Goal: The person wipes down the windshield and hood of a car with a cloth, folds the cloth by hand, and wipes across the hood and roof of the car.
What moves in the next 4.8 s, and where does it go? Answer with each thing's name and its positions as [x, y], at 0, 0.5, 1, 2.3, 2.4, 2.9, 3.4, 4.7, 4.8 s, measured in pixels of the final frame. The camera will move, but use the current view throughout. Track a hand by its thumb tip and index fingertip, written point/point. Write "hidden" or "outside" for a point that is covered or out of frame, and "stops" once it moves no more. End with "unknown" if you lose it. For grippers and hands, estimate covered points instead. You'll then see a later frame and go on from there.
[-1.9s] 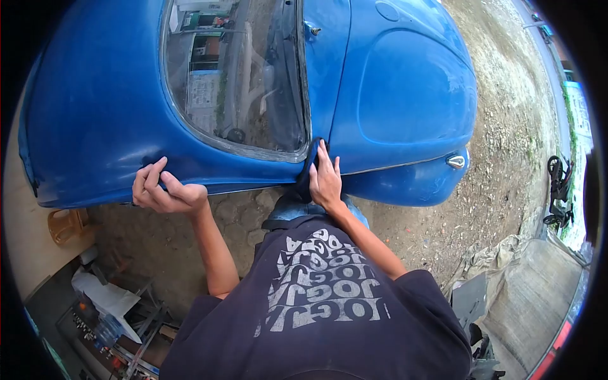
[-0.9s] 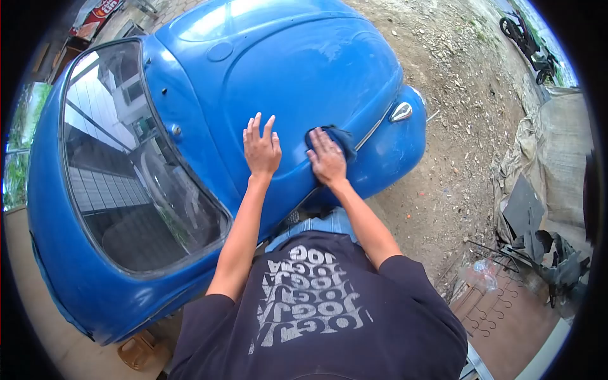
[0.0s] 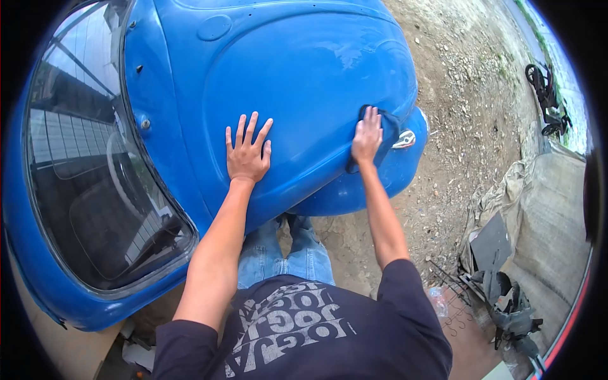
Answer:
dark blue cloth: [375, 135] [308, 174] [338, 141] [361, 29] [353, 38] [332, 137] [325, 43] [298, 118] [292, 93]
left hand: [265, 142]/[270, 120] [258, 139]/[264, 120] [266, 114]/[265, 97] [278, 95]/[276, 76] [278, 95]/[276, 76] [258, 91]/[257, 78] [227, 76]/[223, 57] [210, 71]/[203, 52] [198, 69]/[187, 54]
right hand: [360, 122]/[369, 107] [270, 184]/[269, 163] [306, 145]/[303, 125] [325, 25]/[323, 9] [313, 47]/[309, 27] [296, 171]/[283, 153] [296, 38]/[290, 23] [264, 152]/[250, 137] [252, 110]/[240, 93]

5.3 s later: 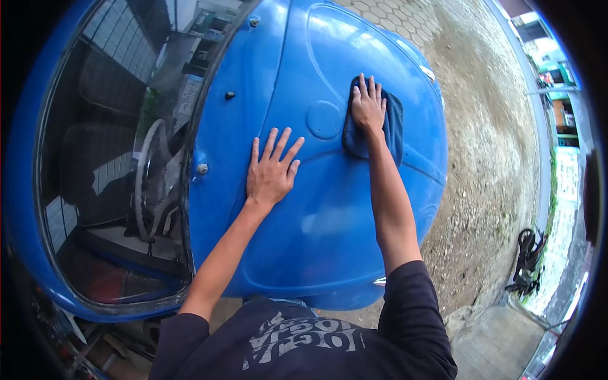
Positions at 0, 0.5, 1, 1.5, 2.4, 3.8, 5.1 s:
dark blue cloth: [374, 123] [346, 203] [304, 281] [335, 144] [292, 258] [402, 164] [349, 293]
left hand: [297, 159]/[303, 136] [295, 159]/[298, 138] [262, 151]/[272, 138] [254, 158]/[271, 143] [259, 157]/[273, 144] [279, 163]/[285, 141] [358, 260]/[373, 252]
right hand: [355, 89]/[362, 74] [295, 200]/[297, 177] [259, 285]/[255, 271] [309, 113]/[313, 92] [244, 272]/[238, 257] [383, 136]/[390, 122] [328, 285]/[338, 275]

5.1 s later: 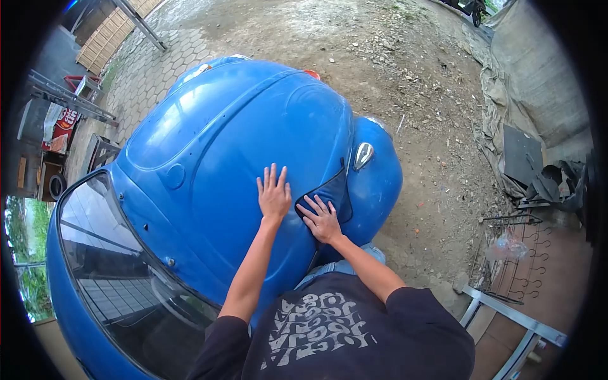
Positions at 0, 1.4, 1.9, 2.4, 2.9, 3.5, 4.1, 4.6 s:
dark blue cloth: [327, 201] [361, 117] [341, 130] [326, 158] [330, 145] [327, 108] [294, 91] [330, 131]
left hand: [286, 183]/[282, 167] [292, 176]/[290, 162] [294, 171]/[293, 154] [294, 171]/[290, 154] [284, 166]/[273, 153] [288, 156]/[273, 145] [280, 155]/[266, 144] [280, 153]/[266, 143]
right hand: [305, 219]/[298, 206] [341, 100]/[341, 97] [317, 138]/[312, 125] [305, 183]/[297, 168] [307, 164]/[295, 153] [304, 110]/[295, 100] [272, 100]/[262, 93] [325, 160]/[311, 152]

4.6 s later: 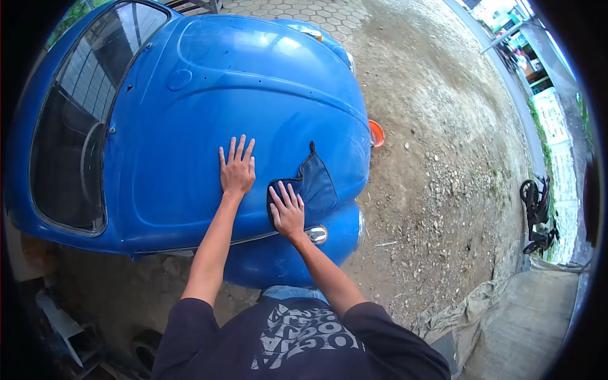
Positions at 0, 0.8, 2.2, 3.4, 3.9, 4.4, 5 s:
dark blue cloth: [306, 192] [337, 103] [330, 100] [342, 115] [272, 78] [346, 113] [315, 110]
left hand: [250, 158]/[252, 139] [263, 153]/[253, 134] stops
right hand: [272, 205]/[271, 187] [317, 84]/[318, 73] [305, 106]/[295, 92] [323, 122]/[313, 108] [237, 76]/[229, 67] [335, 103]/[329, 93] [284, 118]/[275, 105]

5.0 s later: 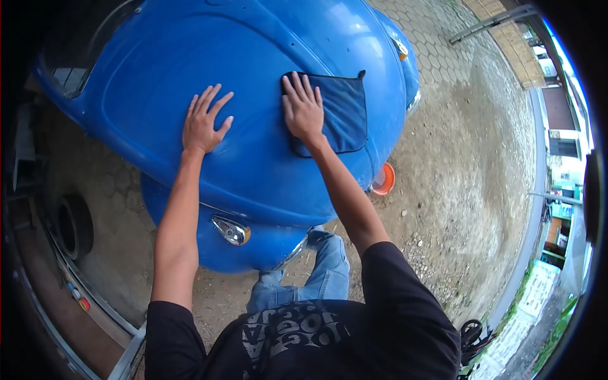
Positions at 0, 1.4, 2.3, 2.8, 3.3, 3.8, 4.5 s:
dark blue cloth: [326, 114] [402, 111] [397, 124] [409, 111] [387, 169] [392, 137] [408, 82]
left hand: [230, 115]/[232, 92] [318, 85]/[300, 59] [320, 83]/[303, 59] unknown
right hand: [285, 97]/[286, 77] [395, 96]/[401, 86] [401, 100]/[404, 96] [404, 92]/[407, 88] [365, 163]/[371, 147] [388, 115]/[393, 106] [399, 60]/[399, 57]

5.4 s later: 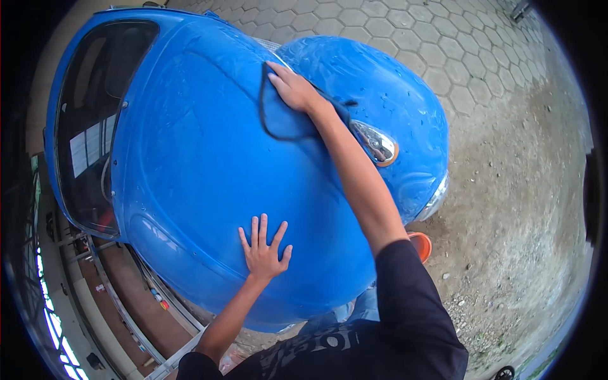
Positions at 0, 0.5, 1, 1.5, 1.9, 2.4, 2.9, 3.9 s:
dark blue cloth: [296, 109] [374, 197] [316, 245] [315, 295] [304, 321] [186, 266] [165, 261] [311, 325]
left hand: [289, 244]/[284, 222] [289, 245]/[284, 223] [268, 243]/[262, 224] [229, 303]/[221, 294] [230, 312]/[221, 305] [231, 312]/[224, 303] [233, 311]/[226, 304] [235, 308]/[219, 306]
right hand: [271, 77]/[268, 62] [344, 206]/[342, 179] [271, 245]/[261, 224] [287, 296]/[278, 285] [289, 317]/[282, 307] [166, 260]/[154, 251] [162, 277]/[154, 271] [288, 315]/[287, 310]

